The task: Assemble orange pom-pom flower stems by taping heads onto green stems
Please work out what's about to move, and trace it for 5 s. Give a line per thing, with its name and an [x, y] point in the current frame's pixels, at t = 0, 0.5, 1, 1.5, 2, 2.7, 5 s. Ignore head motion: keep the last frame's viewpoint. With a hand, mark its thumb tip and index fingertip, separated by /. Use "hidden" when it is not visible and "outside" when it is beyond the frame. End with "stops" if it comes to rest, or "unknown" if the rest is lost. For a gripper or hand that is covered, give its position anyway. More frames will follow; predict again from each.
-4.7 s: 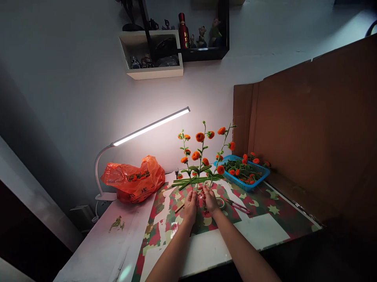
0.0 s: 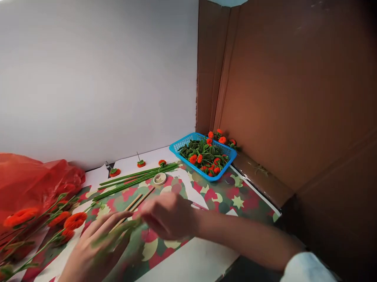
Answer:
green pipe-cleaner stem: [121, 231] hidden hidden hidden [163, 217] [158, 216] hidden
left hand: [127, 231]/[137, 225] [196, 156]/[200, 149] [203, 157]/[209, 142] [204, 155]/[209, 153] [206, 157]/[204, 160] [201, 162]/[203, 162] [205, 146]/[208, 149]
right hand: [142, 222]/[139, 219] [164, 226]/[164, 219] unknown

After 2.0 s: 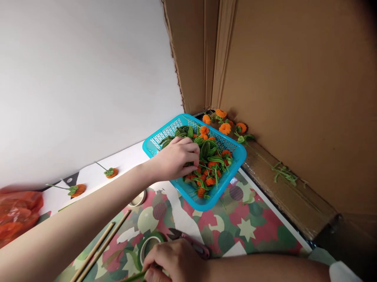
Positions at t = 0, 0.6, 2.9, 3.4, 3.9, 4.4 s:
green pipe-cleaner stem: [135, 277] [128, 278] hidden hidden [154, 222] outside
left hand: [198, 167]/[196, 169] [191, 171]/[195, 170] [195, 147]/[201, 149] [199, 145]/[196, 145] [131, 220]/[137, 205] outside

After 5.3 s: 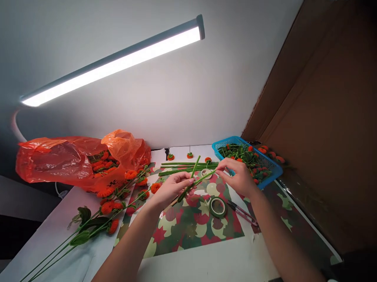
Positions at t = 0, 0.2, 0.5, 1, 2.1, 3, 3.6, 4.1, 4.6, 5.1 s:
green pipe-cleaner stem: [193, 183] [194, 185] [208, 183] [212, 185] [203, 215] [200, 210] [206, 196] [208, 195] [207, 195] [205, 194]
pink thread snips: [243, 213] [243, 213] [243, 213] [243, 213] [243, 213] [242, 211] [228, 211] [223, 205] [219, 201] [218, 201]
left hand: [195, 179]/[192, 183] [189, 172]/[186, 176] [195, 176]/[194, 176] [206, 193]/[205, 191] [209, 213]/[205, 214] [208, 191]/[213, 200] [212, 197]/[214, 205] [211, 195]/[209, 207] [210, 193]/[205, 204] [210, 192]/[205, 203]
right hand: [218, 169]/[219, 174] [225, 168]/[226, 172] [240, 175]/[240, 178] [245, 176]/[244, 180] [248, 189]/[248, 193] [245, 205]/[239, 214] [227, 198]/[224, 219] [221, 195]/[221, 214] [218, 193]/[219, 211] [216, 192]/[218, 209]

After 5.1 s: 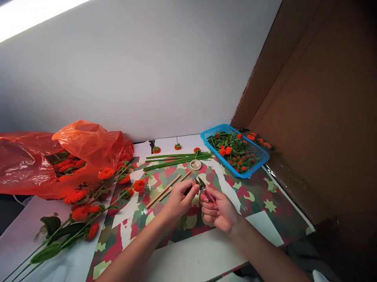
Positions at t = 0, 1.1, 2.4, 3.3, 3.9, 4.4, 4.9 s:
green pipe-cleaner stem: [194, 186] [181, 213] [185, 190] [162, 168] stops
pink thread snips: [207, 193] [205, 192] [238, 191] [241, 191] stops
left hand: [198, 185]/[194, 197] [201, 187]/[193, 198] [190, 175]/[192, 184] [193, 156]/[192, 156] [223, 152]/[228, 152] stops
right hand: [205, 184]/[207, 201] [204, 184]/[205, 201] [236, 192]/[236, 186] [228, 187]/[225, 181] [242, 160]/[235, 156] [246, 155]/[242, 155] [226, 160]/[224, 162]

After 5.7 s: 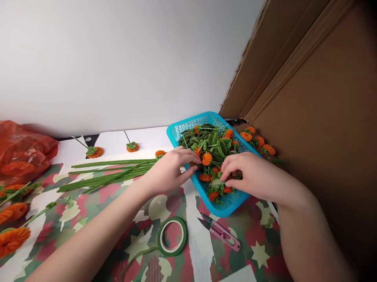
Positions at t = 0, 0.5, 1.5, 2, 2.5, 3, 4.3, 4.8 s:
left hand: [196, 167]/[205, 166] [193, 165]/[202, 163] [192, 162]/[201, 160] [196, 161]/[199, 160] [198, 163]/[200, 161] stops
right hand: [227, 181]/[225, 186] [205, 179]/[203, 182] [208, 187]/[212, 189] [242, 138]/[237, 132] [242, 166]/[235, 165] [224, 163]/[227, 167] [250, 143]/[250, 147] [241, 182]/[239, 167]

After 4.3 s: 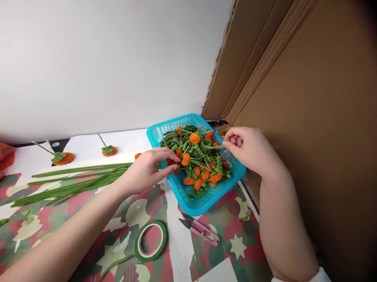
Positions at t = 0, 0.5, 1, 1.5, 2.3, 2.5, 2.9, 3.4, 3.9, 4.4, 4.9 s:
small green pipe-cleaner leaf: hidden hidden hidden hidden [213, 164] [206, 172] [194, 168] [194, 179] hidden hidden hidden
left hand: [178, 166]/[181, 163] [177, 165]/[181, 163] [178, 166]/[180, 163] [178, 166]/[180, 164] [179, 166]/[181, 163] [178, 166]/[181, 164] [186, 174]/[188, 172] [186, 180]/[187, 186] [189, 186]/[191, 184] [168, 155]/[170, 151] [170, 157]/[172, 156]
right hand: [225, 142]/[226, 146] [220, 180]/[218, 165] [209, 151]/[209, 142] [218, 165]/[217, 162] [214, 164]/[210, 158] [212, 168]/[207, 165] [199, 165]/[198, 164] [212, 147]/[209, 145] [207, 164]/[203, 158] [208, 160]/[209, 161] [209, 159]/[208, 154]

